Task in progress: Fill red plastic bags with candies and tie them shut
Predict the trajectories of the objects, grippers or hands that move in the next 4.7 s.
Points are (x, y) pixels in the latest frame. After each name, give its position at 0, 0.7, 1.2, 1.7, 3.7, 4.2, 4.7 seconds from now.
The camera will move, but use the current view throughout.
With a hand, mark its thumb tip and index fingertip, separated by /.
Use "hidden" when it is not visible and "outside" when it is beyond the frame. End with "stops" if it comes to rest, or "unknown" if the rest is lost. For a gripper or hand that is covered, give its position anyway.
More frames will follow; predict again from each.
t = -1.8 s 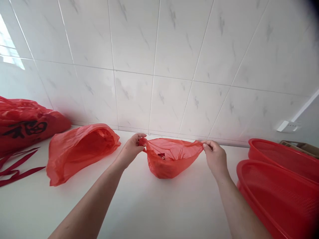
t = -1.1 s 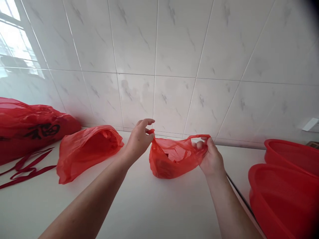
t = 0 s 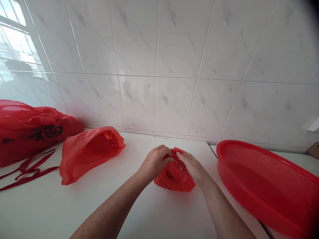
red plastic bag: hidden hidden hidden hidden hidden (161, 163) (177, 163)
left hand: (172, 159)/(173, 162) (168, 163)/(170, 166) (155, 178)/(154, 182) (172, 178)/(170, 156) unknown
right hand: (178, 151)/(172, 157) (180, 161)/(175, 160) (194, 158)/(190, 153) (201, 158)/(199, 160) (195, 163)/(194, 163) (181, 157)/(177, 150) (199, 154)/(199, 157)

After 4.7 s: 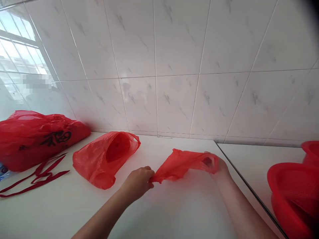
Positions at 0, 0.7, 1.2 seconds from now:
red plastic bag: (182, 164) (192, 201) (182, 181)
left hand: (152, 186)/(153, 185) (172, 171)/(177, 151) (157, 170)/(164, 162)
right hand: (205, 154)/(206, 157) (194, 157)/(195, 147) unknown

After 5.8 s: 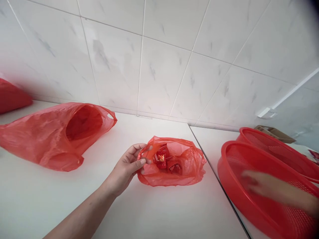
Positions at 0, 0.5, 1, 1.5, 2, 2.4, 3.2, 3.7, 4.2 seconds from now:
red plastic bag: (172, 163) (172, 162) (171, 163) (172, 160) (168, 158) (161, 154) (151, 150) (148, 150) (151, 149)
left hand: (147, 158)/(147, 147) (147, 158)/(147, 148) (147, 158)/(147, 148) (142, 153)/(142, 142) (134, 118)/(136, 117) (150, 107)/(150, 105) (151, 136)/(154, 136) (144, 130)/(143, 128) (148, 134)/(149, 133)

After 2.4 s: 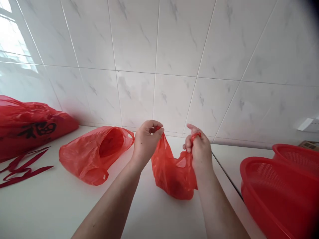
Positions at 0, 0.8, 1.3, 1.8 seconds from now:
red plastic bag: (173, 173) (165, 169) (163, 168) (165, 168)
left hand: (162, 129)/(162, 127) (165, 155)/(167, 155) (158, 149)/(157, 147) (162, 153)/(163, 152)
right hand: (193, 129)/(188, 126) (171, 153)/(168, 153) (164, 149)/(160, 145) (171, 150)/(166, 149)

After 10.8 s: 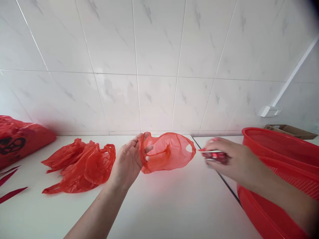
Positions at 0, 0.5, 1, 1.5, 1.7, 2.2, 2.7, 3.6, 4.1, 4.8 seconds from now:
red plastic bag: (167, 153) (160, 160) (159, 159) (157, 158) (149, 161) (146, 163) (138, 175) (160, 189) (152, 177) (157, 180)
red-wrapped candies: (215, 157) (147, 165) (148, 163) (146, 163) (143, 165) (136, 164) (131, 171) hidden hidden hidden
yellow-wrapped candies: hidden hidden hidden hidden (164, 156) (151, 166) (141, 177) hidden hidden hidden
left hand: (134, 141)/(143, 134) (128, 144)/(136, 138) (125, 142)/(133, 136) (120, 145)/(129, 138) (118, 146)/(126, 138) (119, 153)/(120, 128) (125, 151)/(131, 128) (123, 125)/(122, 129) (157, 139)/(154, 131) (149, 149)/(148, 152)
right hand: (211, 160)/(207, 157) (208, 152)/(204, 146) unknown

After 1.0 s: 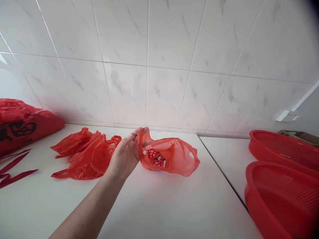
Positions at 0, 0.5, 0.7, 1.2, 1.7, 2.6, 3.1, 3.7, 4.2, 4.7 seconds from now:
red plastic bag: (168, 156) (167, 154) (159, 157) (155, 158) (146, 170) (170, 188) (163, 174) (164, 177) (164, 178) (163, 174)
red-wrapped candies: (157, 159) (155, 159) (152, 161) (144, 159) (139, 165) hidden hidden hidden hidden hidden
yellow-wrapped candies: hidden hidden (173, 153) (160, 162) (149, 173) hidden hidden hidden hidden hidden
left hand: (134, 135)/(143, 129) (129, 138)/(138, 131) (128, 139)/(136, 131) (127, 146)/(129, 120) (134, 144)/(141, 120) (134, 117)/(132, 121) (170, 134)/(167, 126) (157, 144)/(155, 147) (159, 150)/(157, 153) (132, 184)/(133, 182)

